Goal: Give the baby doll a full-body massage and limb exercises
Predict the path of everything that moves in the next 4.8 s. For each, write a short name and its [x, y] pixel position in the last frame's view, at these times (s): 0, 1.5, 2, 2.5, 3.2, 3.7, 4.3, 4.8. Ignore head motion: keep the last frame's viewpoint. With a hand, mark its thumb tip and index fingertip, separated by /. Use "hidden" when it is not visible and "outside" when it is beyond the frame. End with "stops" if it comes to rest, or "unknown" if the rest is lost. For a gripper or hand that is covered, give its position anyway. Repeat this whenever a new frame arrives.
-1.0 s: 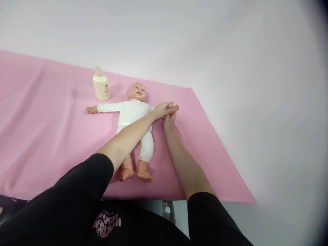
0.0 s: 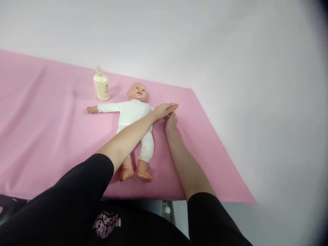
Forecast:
left hand: [174, 110]/[175, 105] [174, 106]/[178, 107] [173, 116]/[179, 108] [170, 114]/[180, 110] [170, 116]/[172, 114] [167, 119]/[169, 113] [159, 99]/[163, 97] [106, 113]/[102, 107]

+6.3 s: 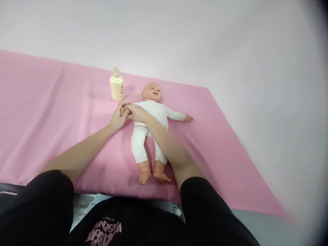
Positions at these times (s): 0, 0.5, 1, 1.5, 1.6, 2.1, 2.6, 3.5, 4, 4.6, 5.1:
left hand: [128, 110]/[129, 104] [130, 114]/[131, 104] [121, 108]/[130, 104] [130, 114]/[129, 102] [132, 115]/[129, 103] [127, 111]/[129, 103] [132, 114]/[128, 103] [110, 101]/[110, 102] unknown
right hand: [125, 116]/[122, 114] [124, 117]/[124, 116] [123, 116]/[122, 112] [123, 109]/[123, 112] [124, 106]/[124, 112] [123, 107]/[124, 113] [127, 105]/[124, 109] [131, 119]/[125, 119] [148, 145]/[141, 138] [154, 188]/[142, 156] [157, 187]/[147, 172]

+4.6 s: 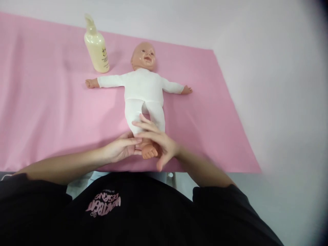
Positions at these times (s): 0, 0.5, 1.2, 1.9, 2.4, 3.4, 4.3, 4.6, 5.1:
left hand: [143, 140]/[151, 136] [145, 149]/[152, 135] [145, 142]/[153, 133] unknown
right hand: [145, 164]/[132, 135] [148, 163]/[137, 150] [141, 163]/[136, 142] [140, 160]/[151, 156] [142, 159]/[150, 154] [147, 159]/[153, 155] [148, 159]/[143, 152] stops

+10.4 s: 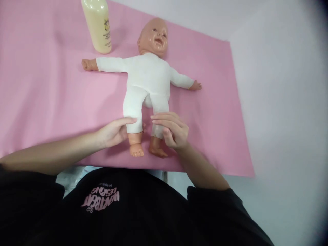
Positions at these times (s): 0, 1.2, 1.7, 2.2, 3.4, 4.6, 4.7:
left hand: [138, 119]/[144, 123] [141, 153]/[140, 149] [141, 156]/[147, 149] [140, 151]/[146, 145] [143, 154]/[146, 150] [139, 150]/[147, 150] [138, 149]/[147, 148]
right hand: [162, 129]/[150, 123] [157, 117]/[180, 92] [165, 115]/[176, 98] [144, 141]/[145, 134] [155, 153]/[144, 149] [144, 148]/[149, 137] [144, 147]/[151, 139]

